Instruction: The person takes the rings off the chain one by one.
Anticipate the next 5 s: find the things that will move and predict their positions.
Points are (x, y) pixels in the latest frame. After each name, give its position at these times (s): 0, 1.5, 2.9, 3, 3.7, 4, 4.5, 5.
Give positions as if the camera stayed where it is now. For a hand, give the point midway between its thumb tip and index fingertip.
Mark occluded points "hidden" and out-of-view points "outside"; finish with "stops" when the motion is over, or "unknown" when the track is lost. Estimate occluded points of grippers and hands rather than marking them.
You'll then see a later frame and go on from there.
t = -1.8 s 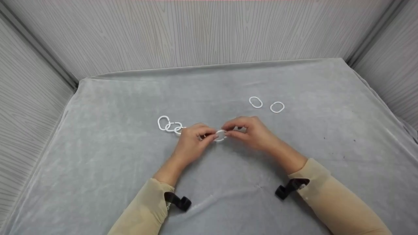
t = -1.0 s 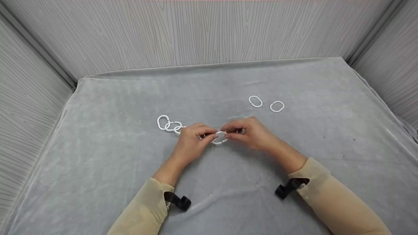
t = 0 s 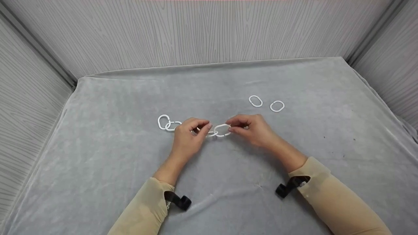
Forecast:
white oval plastic ring: (210, 134) (214, 129) stops

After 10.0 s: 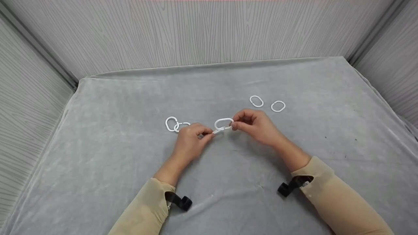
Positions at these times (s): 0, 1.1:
white oval plastic ring: (224, 124) (250, 112)
right hand: (230, 121) (255, 107)

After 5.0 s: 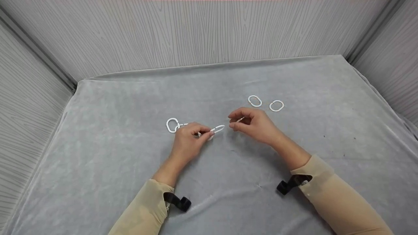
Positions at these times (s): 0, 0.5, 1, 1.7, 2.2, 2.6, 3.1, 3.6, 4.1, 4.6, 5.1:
white plastic ring chain: (180, 127) (181, 127) (182, 127) (183, 127) (185, 127) (195, 130) stops
left hand: (210, 129) (211, 130) (212, 130) (212, 129) (210, 127) (205, 122) stops
right hand: (227, 119) (223, 125) (221, 126) (221, 126) (224, 123) stops

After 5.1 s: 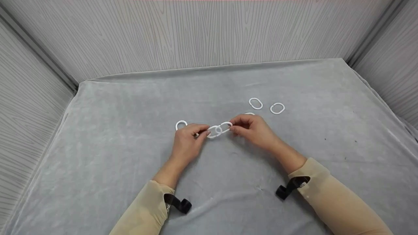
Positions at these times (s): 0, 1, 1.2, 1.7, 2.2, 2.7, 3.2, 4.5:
right hand: (227, 125) (225, 128) (225, 130) (224, 132) (225, 132) stops

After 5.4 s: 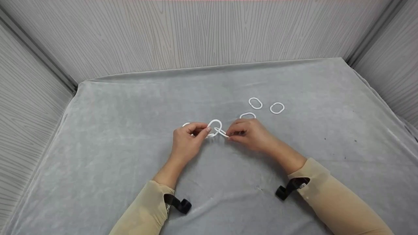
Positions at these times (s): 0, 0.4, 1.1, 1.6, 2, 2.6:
white oval plastic ring: (222, 133) (222, 133) (223, 134) (223, 132) (226, 124) (243, 108)
right hand: (225, 135) (225, 135) (225, 137) (225, 135) (228, 127) (247, 107)

